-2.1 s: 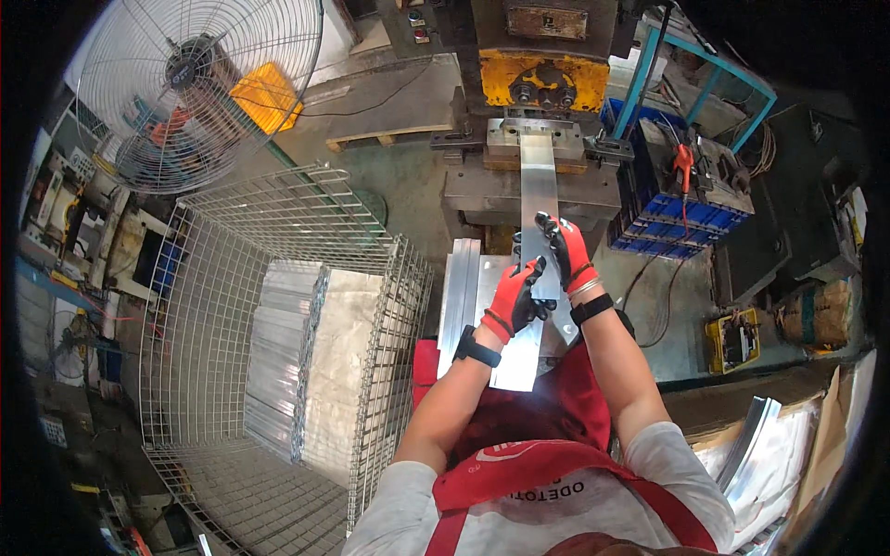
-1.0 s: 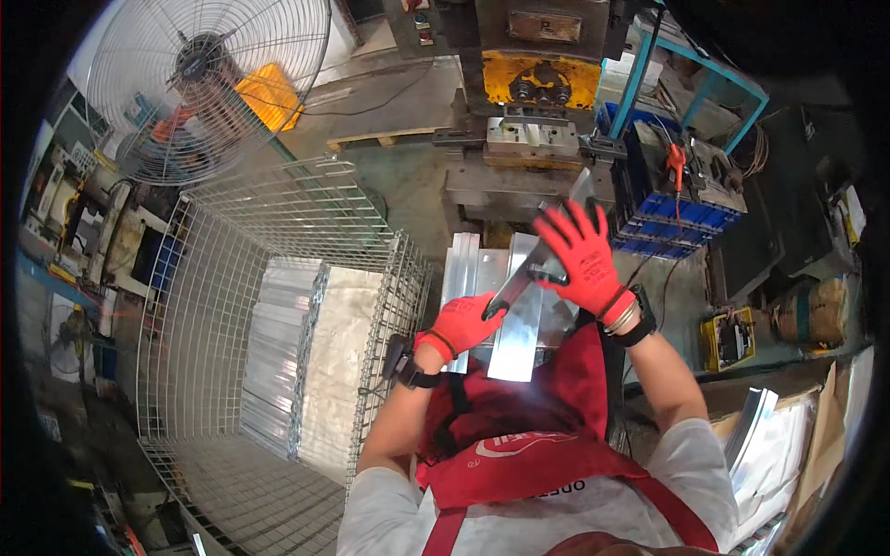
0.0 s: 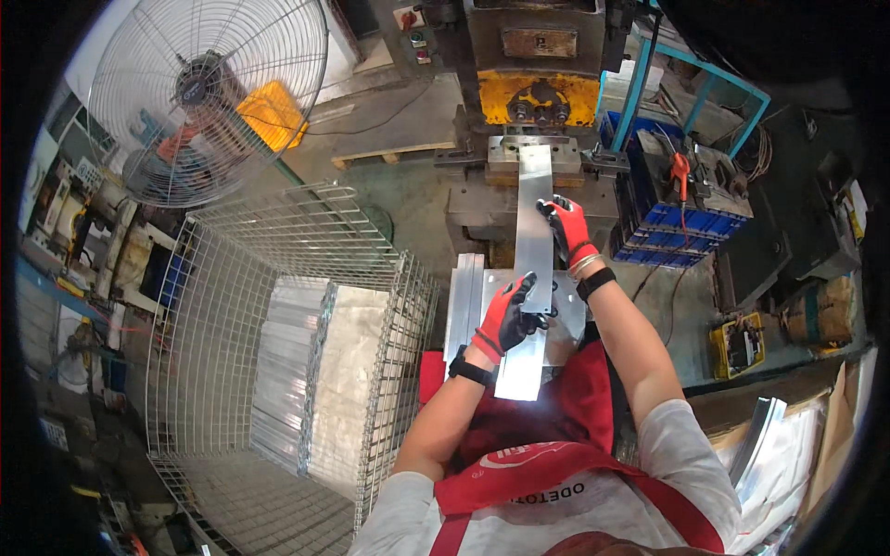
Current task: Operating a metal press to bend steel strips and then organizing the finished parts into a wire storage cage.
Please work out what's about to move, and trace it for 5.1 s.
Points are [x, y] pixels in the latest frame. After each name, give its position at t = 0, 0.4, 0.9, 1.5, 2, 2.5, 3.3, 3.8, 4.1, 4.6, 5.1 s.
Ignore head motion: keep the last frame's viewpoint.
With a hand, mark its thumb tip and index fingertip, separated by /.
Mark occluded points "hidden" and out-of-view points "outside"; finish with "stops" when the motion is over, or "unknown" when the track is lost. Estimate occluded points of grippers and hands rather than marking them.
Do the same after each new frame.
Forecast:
flat steel strip: [534, 227] [538, 223] [535, 229] [538, 228] [538, 225] [546, 226] [521, 297] [475, 304] stops
left hand: [525, 278]/[544, 280] [537, 273]/[545, 278] [544, 285]/[546, 279] [535, 274]/[541, 278] [535, 273]/[542, 277] [542, 271]/[552, 277] [531, 380]/[487, 350] [484, 364]/[444, 337] [507, 358]/[471, 333] [556, 343]/[541, 332] [558, 338]/[552, 327]
right hand: [543, 202]/[550, 213] [543, 200]/[545, 205] [536, 212]/[534, 220] [541, 220]/[534, 223] [544, 221]/[535, 219] [555, 215]/[545, 215] [537, 348]/[527, 328] [551, 337]/[556, 323] [537, 337]/[555, 321] [547, 313]/[558, 303] [583, 296]/[572, 275]

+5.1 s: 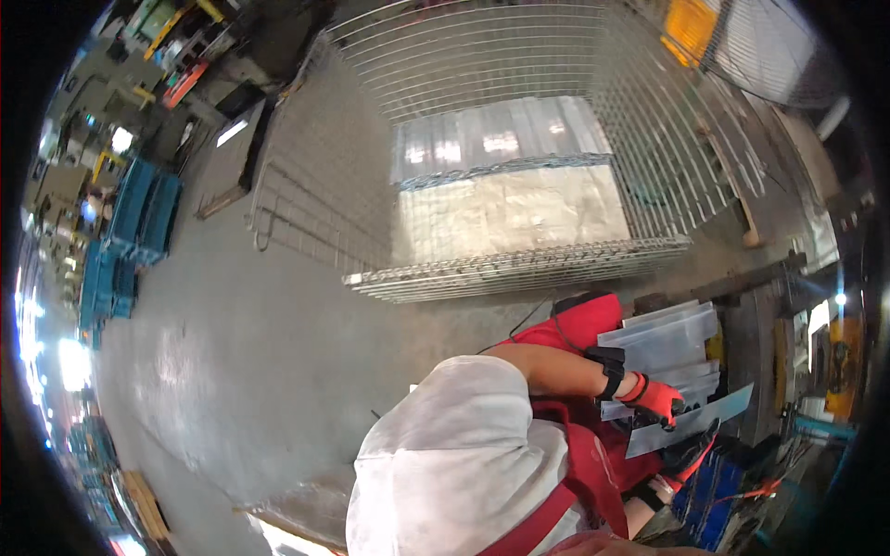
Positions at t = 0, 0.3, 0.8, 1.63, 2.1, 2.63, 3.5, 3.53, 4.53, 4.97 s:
flat steel strip: [691, 421] [748, 413] [784, 388] [778, 390] [774, 389] [768, 387] [722, 391] [729, 387] [758, 381] [755, 378]
left hand: [669, 427]/[671, 415] [683, 410]/[687, 403] [706, 388]/[715, 384] [728, 392]/[721, 396] [728, 392]/[720, 396] [727, 392]/[722, 396] [698, 366]/[724, 346] [703, 362]/[726, 336] [721, 391]/[718, 403] [726, 389]/[718, 401]
right hand: [697, 434]/[709, 415] [730, 417]/[733, 400] [764, 369]/[760, 362] [753, 378]/[749, 369] [756, 378]/[752, 370] [755, 378]/[750, 370] [698, 414]/[711, 404] [702, 412]/[713, 406] [769, 373]/[766, 370] [760, 372]/[753, 364]

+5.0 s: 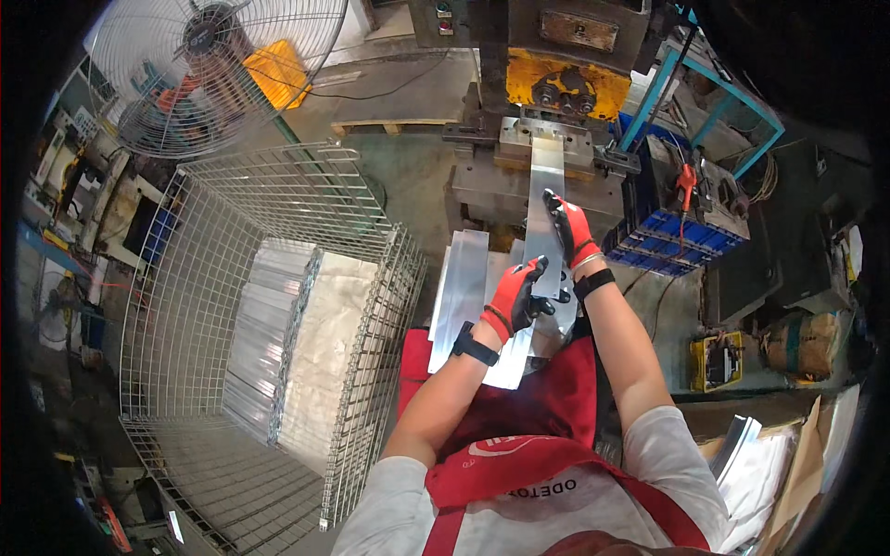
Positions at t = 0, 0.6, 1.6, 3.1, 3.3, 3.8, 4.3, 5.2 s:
flat steel strip: [545, 215] [547, 214] [553, 288] [468, 295] stops
flat steel strip: [513, 347] [513, 347] [513, 347] [513, 347] [513, 347] [513, 347] [513, 347] [487, 328]
left hand: [538, 258]/[551, 266] [539, 255]/[550, 259] [531, 371]/[546, 350] [347, 373]/[352, 385] [349, 370]/[358, 385] [361, 363]/[361, 373] [367, 371]/[355, 378] [485, 374]/[481, 362]
right hand: [552, 196]/[542, 200] [551, 198]/[544, 198] [558, 278]/[526, 275] [598, 311]/[579, 310] [592, 311]/[573, 313] [581, 311]/[567, 315] [580, 314]/[568, 317] [519, 321]/[558, 285]

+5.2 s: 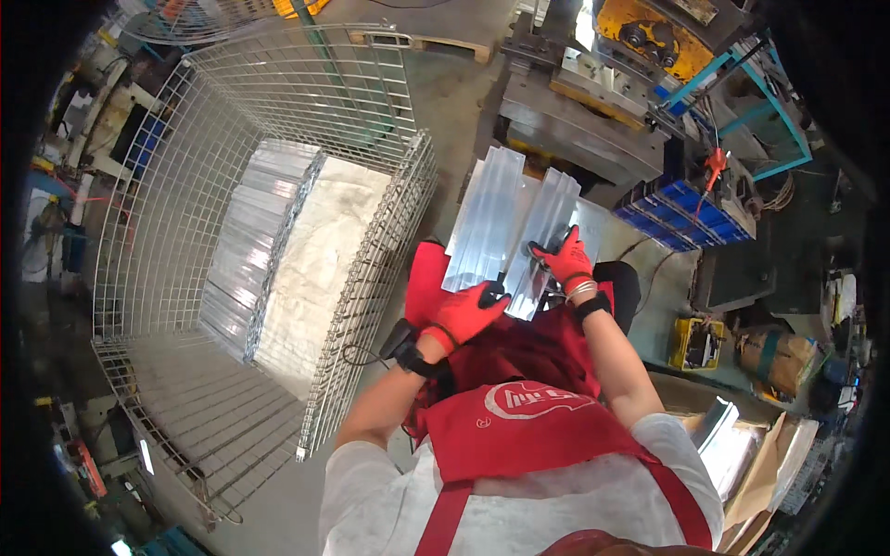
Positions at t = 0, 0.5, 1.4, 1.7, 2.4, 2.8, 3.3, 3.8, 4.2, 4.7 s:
flat steel strip: [544, 245] [564, 257] [586, 156] [587, 151] [587, 153] [589, 153] [590, 153] [606, 155] [587, 238] [598, 178]
left hand: [502, 302]/[497, 288] [517, 302]/[506, 277] [572, 201]/[581, 201] [587, 211]/[582, 192] [587, 237]/[582, 195] [583, 189]/[588, 198] [584, 188]/[587, 196] [595, 198]/[599, 194] [545, 277]/[539, 251] [541, 229]/[556, 224]
right hand: [536, 252]/[579, 225] [568, 250]/[577, 246] [602, 146]/[599, 140] [598, 151]/[592, 142] [603, 142]/[594, 147] [603, 146]/[594, 149] [602, 144]/[593, 148] [637, 170]/[649, 146] [609, 264]/[603, 218] [612, 173]/[609, 170]

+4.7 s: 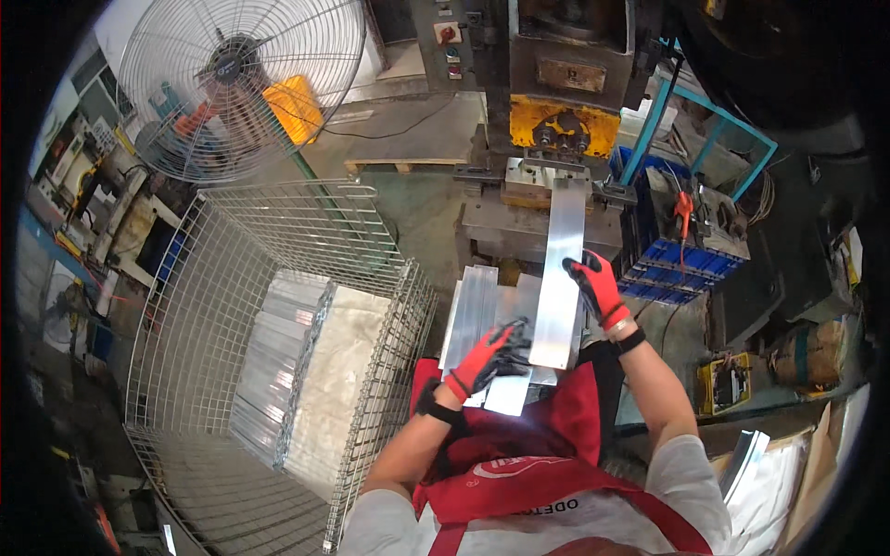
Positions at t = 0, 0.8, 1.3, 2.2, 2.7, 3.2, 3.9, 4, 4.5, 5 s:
flat steel strip: [562, 271] [547, 249] [546, 251] [547, 254] [554, 272] [512, 316] [476, 317] stops
flat steel strip: [515, 354] [515, 354] [515, 354] [515, 354] [515, 354] [515, 354] [515, 354] [515, 354] [523, 347] [561, 292]
left hand: [508, 333]/[524, 325] [535, 296]/[550, 297] [540, 293]/[551, 295] [541, 292]/[552, 296] [542, 316]/[550, 313] [518, 387]/[480, 356] [504, 380]/[475, 359] [521, 382]/[498, 359] [530, 367]/[521, 363] [530, 335]/[531, 335]
right hand: [569, 264]/[568, 261] [554, 236]/[551, 243] [552, 233]/[548, 243] [554, 235]/[551, 245] [569, 258]/[564, 245] [525, 330]/[522, 331] [536, 368]/[542, 355] [534, 365]/[540, 352] [557, 352]/[557, 341] [564, 274]/[555, 269]

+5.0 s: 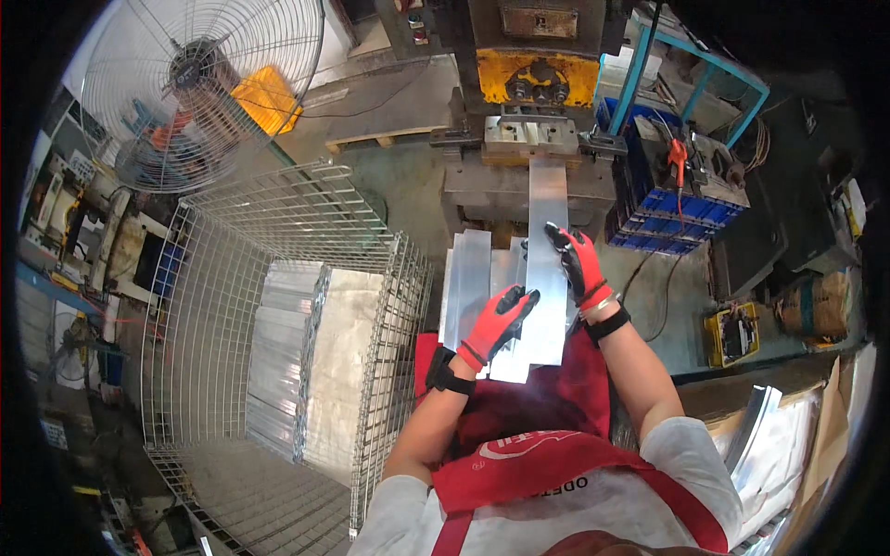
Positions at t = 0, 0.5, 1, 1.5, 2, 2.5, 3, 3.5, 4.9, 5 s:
flat steel strip: [547, 259] [529, 204] [534, 201] [535, 202] [535, 204] [532, 208] [522, 268] [548, 251] [538, 212] [539, 211]
left hand: [528, 300]/[529, 300] [531, 279]/[537, 259] [532, 251]/[547, 259] [530, 250]/[544, 257] [536, 253]/[547, 258] [536, 249]/[548, 254] [500, 321]/[496, 314] [485, 284]/[470, 262] [535, 256]/[545, 265] [535, 256]/[544, 264]
right hand: [558, 232]/[548, 228] [537, 176]/[537, 189] [545, 197]/[532, 195] [541, 194]/[534, 205] [540, 195]/[532, 202] [542, 197]/[532, 195] [543, 275]/[553, 213] [552, 235]/[556, 239] [543, 194]/[542, 210] [540, 195]/[540, 211]

